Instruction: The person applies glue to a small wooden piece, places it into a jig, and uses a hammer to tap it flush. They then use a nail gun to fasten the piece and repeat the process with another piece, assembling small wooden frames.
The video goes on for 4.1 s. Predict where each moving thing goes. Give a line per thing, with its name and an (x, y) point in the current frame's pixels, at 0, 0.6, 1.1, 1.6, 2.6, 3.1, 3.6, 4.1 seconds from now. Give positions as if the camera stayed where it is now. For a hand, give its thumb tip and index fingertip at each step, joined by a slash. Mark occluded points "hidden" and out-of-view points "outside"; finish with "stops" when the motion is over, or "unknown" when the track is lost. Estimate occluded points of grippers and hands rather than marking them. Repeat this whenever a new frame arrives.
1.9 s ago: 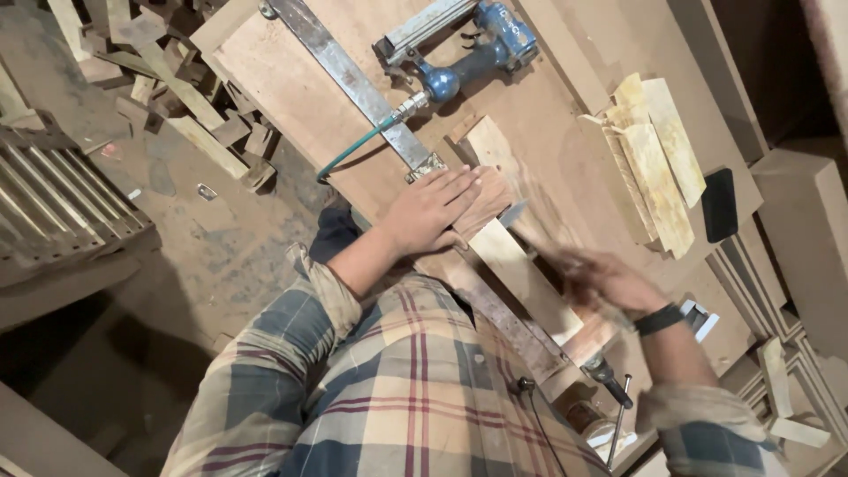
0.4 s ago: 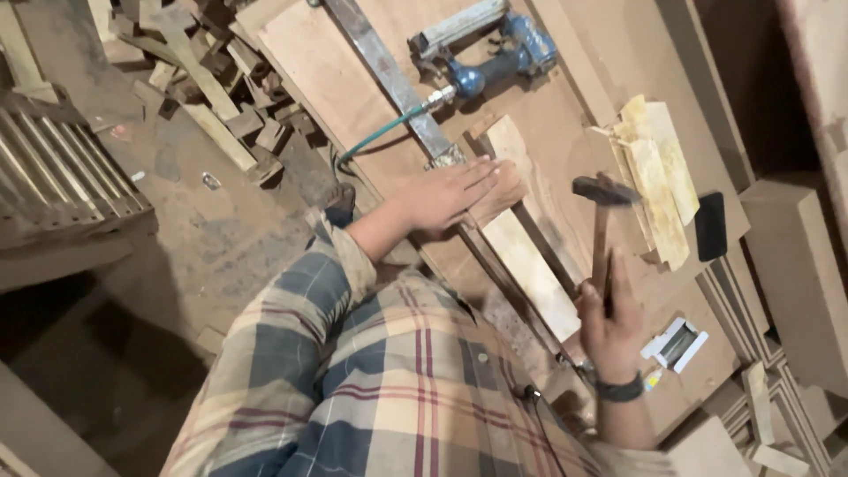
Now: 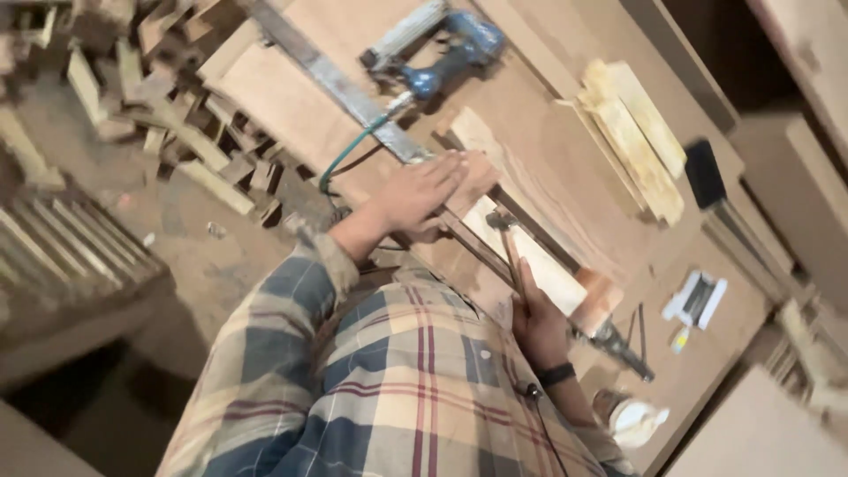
wooden-handled hammer: (510, 252) (555, 351) (538, 339) (614, 347) (714, 243) (621, 296) (615, 323) (574, 328)
left hand: (445, 216)/(463, 163) (427, 223)/(454, 171) (426, 220)/(447, 165) (554, 317)/(558, 266) (546, 301)/(570, 259) (561, 321)/(570, 263) (552, 328)/(561, 258) (522, 307)/(539, 262)
right hand: (517, 297)/(529, 259) (538, 381)/(542, 391) (532, 382)/(543, 383) (600, 387)/(590, 376) (733, 277)/(714, 244) (682, 326)/(658, 305) (612, 364)/(619, 361) (580, 377)/(586, 374)

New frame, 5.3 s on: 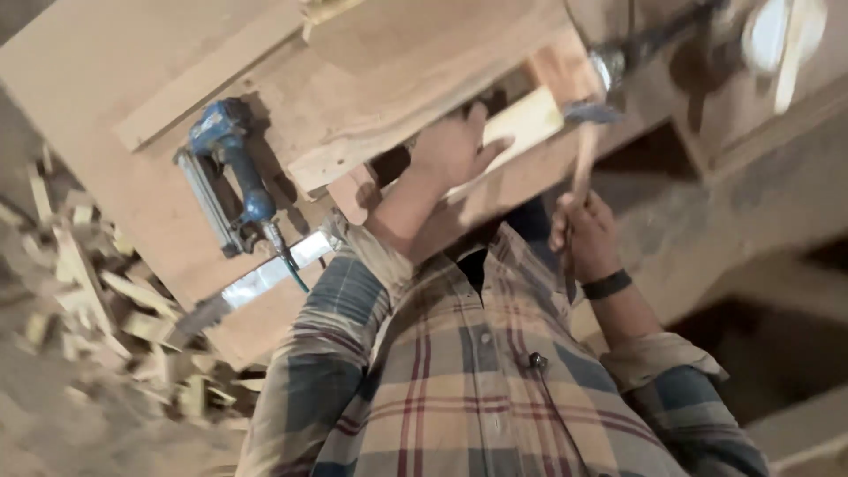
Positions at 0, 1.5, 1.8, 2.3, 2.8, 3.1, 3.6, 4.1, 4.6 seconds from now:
wooden-handled hammer: (583, 166) (542, 195) (631, 177) (590, 143) (576, 155) (599, 143) (627, 112) (553, 126) (468, 138)
left hand: (509, 145)/(476, 120) (499, 140)/(459, 150) (486, 107)/(469, 134) (494, 109)/(482, 141) (494, 98)/(481, 125) (494, 99)/(474, 126) (554, 101)/(501, 107) (444, 193)/(370, 173) (400, 218)/(327, 195)
right hand: (566, 197)/(561, 207) (518, 220)/(503, 223) (574, 227)/(587, 203) (588, 214)/(596, 205) (584, 204)/(595, 210) (612, 191)/(611, 207) (641, 159)/(627, 178) (609, 160)/(620, 160) (519, 165)/(522, 150)

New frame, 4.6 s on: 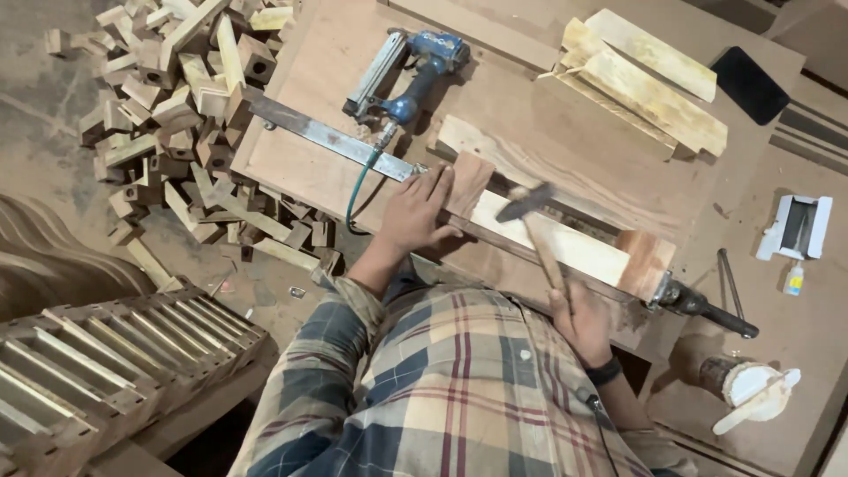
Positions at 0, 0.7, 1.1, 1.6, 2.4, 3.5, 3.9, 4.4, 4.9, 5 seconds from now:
wooden-handled hammer: (541, 245) (602, 150) stops
blue pneumatic nail gun: (408, 80) (418, 72) (511, 80) (549, 246) (530, 229) (628, 300) (691, 353) (684, 322) (681, 335) (680, 335)
left hand: (459, 232)/(446, 167) (434, 122)/(415, 84) (520, 173)/(496, 135) (538, 263)/(546, 271) (537, 243)/(547, 257) (513, 267)/(511, 263) (558, 240)/(545, 232) (559, 240)/(556, 229) stops
right hand: (555, 293)/(563, 289) (586, 234)/(617, 216) (559, 245)/(627, 202) (551, 259)/(551, 270) (528, 223)/(538, 243) (648, 292)/(628, 304) (712, 342)/(687, 350) (696, 304)/(678, 318) (694, 320)/(673, 333) (693, 320)/(671, 334)

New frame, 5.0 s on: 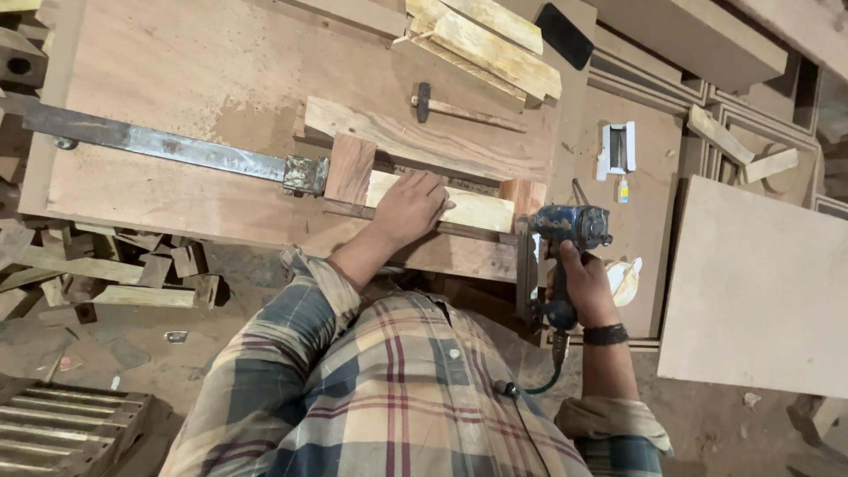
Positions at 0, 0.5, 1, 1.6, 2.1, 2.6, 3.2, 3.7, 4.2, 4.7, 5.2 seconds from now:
blue pneumatic nail gun: (559, 257) (557, 268) (558, 266) (287, 37) (278, 75) stops
long steel bar clamp with screw handle: (305, 175) (305, 175) (305, 175) (305, 175) (305, 175) (305, 175) (305, 175) (313, 169) (311, 173) (386, 167) (302, 170)
left hand: (451, 204)/(440, 197) (452, 202)/(440, 198) (449, 207)/(440, 201) (289, 126)/(285, 118) (305, 164)/(294, 138) (422, 408)/(434, 395) (512, 263)/(513, 204) (457, 243)/(460, 189) (451, 240)/(459, 188) (454, 240)/(460, 191) (476, 241)/(464, 189)
right hand: (566, 242)/(553, 259) (560, 255)/(547, 270) (560, 252)/(550, 262) (298, 99)/(289, 85) outside unknown

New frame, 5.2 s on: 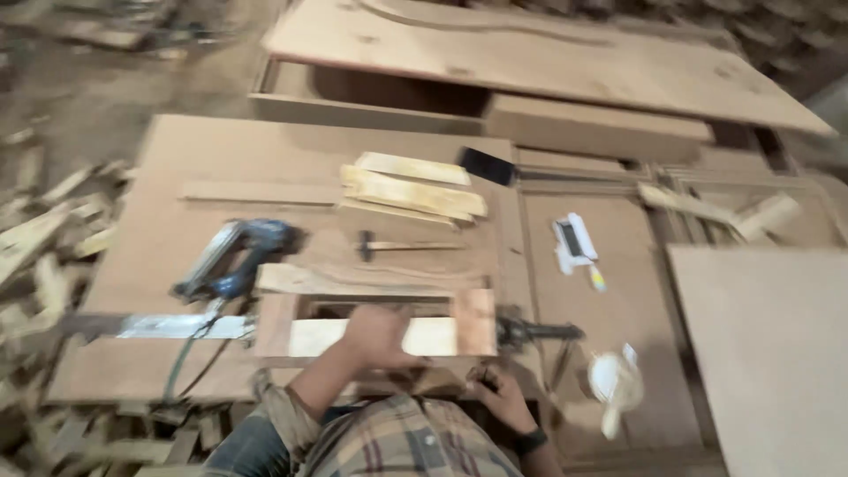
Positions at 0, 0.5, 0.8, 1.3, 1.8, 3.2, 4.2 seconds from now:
wooden frame of a pale rail with two end blocks: (371, 335) (273, 224) (10, 165) hidden hidden hidden hidden
wooden spacer jig board: (384, 362) (360, 262) (332, 263) (378, 321) (523, 254) (440, 252) (440, 252)
long steel bar clamp with screw handle: (245, 329) (245, 329) (245, 329) (245, 329) (303, 325) (301, 328) (260, 340)
left hand: (425, 363)/(409, 315) (275, 238)/(321, 225) (54, 273)/(101, 265) (188, 158)/(165, 148) (383, 339)/(379, 313) (372, 334)/(355, 303) outside
right hand: (471, 380)/(469, 370) (376, 316)/(378, 253) (367, 302)/(385, 251) (416, 368)/(451, 344) (538, 298)/(570, 257) (583, 359)/(643, 340) (429, 367)/(426, 361)

